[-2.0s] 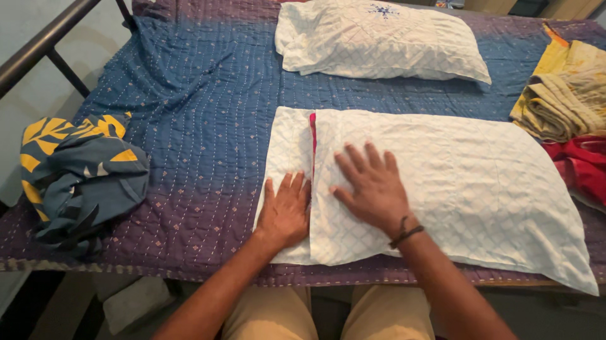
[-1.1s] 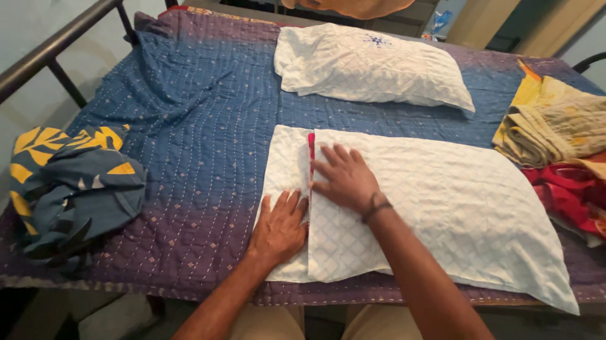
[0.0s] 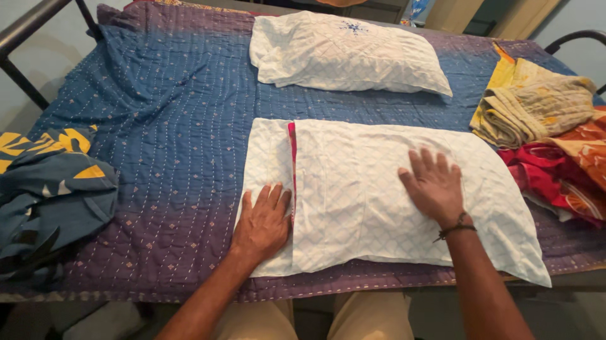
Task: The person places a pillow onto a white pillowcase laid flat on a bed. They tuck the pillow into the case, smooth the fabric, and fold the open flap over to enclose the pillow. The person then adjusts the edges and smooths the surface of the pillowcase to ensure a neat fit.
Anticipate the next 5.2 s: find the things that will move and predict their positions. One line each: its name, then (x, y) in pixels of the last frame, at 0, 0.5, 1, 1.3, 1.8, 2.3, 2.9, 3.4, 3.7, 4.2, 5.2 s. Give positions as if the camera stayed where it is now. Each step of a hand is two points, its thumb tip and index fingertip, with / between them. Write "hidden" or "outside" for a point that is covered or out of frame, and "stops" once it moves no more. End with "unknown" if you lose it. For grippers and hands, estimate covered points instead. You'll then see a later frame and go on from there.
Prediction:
left hand: (290, 217)/(286, 191) (287, 216)/(284, 191) (288, 217)/(285, 191) (287, 212)/(284, 192) (304, 211)/(291, 216) (287, 177)/(286, 171) (264, 154)/(266, 157) (274, 162)/(270, 153) (260, 124)/(258, 118) (274, 99)/(273, 99) (301, 170)/(304, 156)
right hand: (400, 174)/(410, 151) (396, 165)/(402, 143) (395, 172)/(399, 147) (374, 185)/(381, 155) (334, 187)/(334, 160) (323, 171)/(324, 145) (322, 174)/(324, 147) (290, 147)/(299, 132) (291, 148)/(297, 136) (294, 131)/(303, 130) (300, 132)/(299, 133)

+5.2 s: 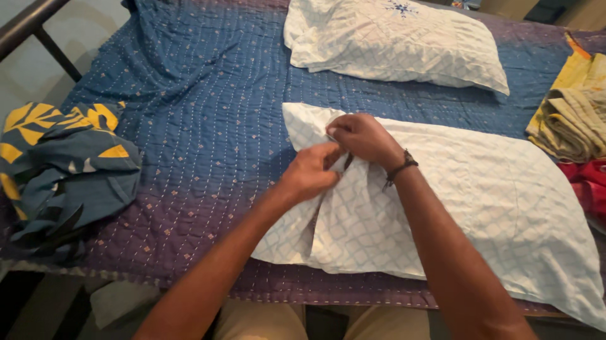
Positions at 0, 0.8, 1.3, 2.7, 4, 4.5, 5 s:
pillow in white embroidered pillowcase: (424, 203) (429, 207) (430, 211) (437, 208) (421, 212) (424, 211) (432, 214)
left hand: (333, 174)/(336, 159) (323, 222)/(321, 221) (325, 214)/(322, 214) (327, 250)/(329, 262) (333, 123)/(324, 123) (316, 109)/(315, 111) (319, 154)/(314, 144)
right hand: (335, 132)/(333, 133) (359, 219)/(351, 212) (355, 227)/(350, 219) (347, 231)/(329, 217) (365, 185)/(374, 162) (352, 197)/(360, 161) (329, 213)/(328, 185)

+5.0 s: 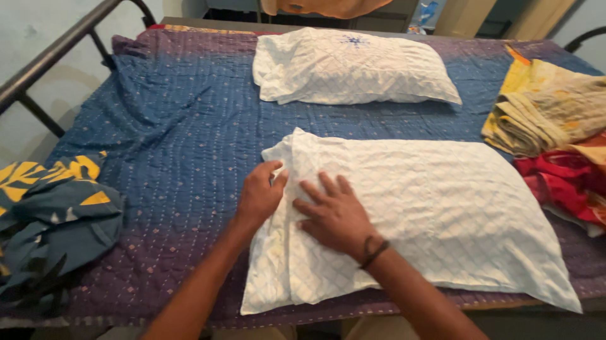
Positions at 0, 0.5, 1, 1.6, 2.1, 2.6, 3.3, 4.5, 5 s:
pillow in white embroidered pillowcase: (398, 217) (396, 218) (391, 219) (399, 164) (341, 184) (337, 181) (340, 203) (336, 210) (341, 204)
left hand: (286, 174)/(282, 165) (341, 197)/(327, 165) (318, 172)/(285, 176) (319, 139)/(300, 100) (249, 188)/(250, 188) (236, 186)/(237, 193) (241, 238)/(246, 221) (303, 203)/(289, 172) (208, 201)/(205, 206)
right hand: (300, 228)/(297, 202) (403, 188)/(405, 171) (504, 170)/(517, 186) (538, 113)/(522, 112) (470, 178)/(459, 168) (462, 178)/(460, 194) (469, 223)/(459, 219) (332, 204)/(337, 172) (346, 198)/(347, 169)

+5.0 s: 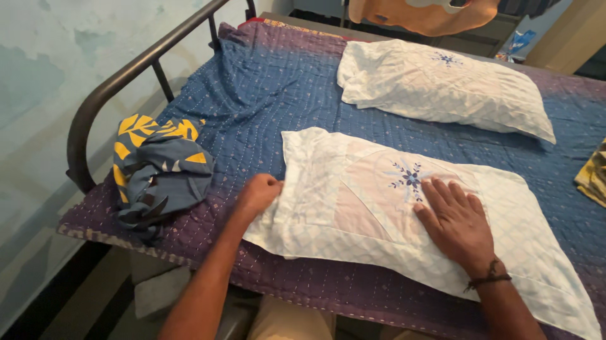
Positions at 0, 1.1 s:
left hand: (282, 182)/(277, 186) (284, 134)/(278, 129)

